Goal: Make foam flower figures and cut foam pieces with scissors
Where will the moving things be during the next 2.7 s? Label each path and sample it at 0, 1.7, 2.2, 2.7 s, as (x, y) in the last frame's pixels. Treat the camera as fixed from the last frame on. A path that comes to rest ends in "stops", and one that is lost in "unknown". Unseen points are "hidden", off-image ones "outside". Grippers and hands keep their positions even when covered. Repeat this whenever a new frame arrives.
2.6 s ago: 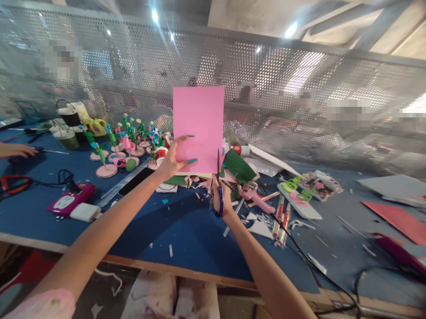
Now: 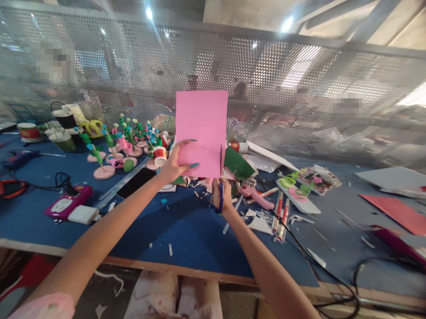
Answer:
pink foam sheet: (201, 133) (205, 141) stops

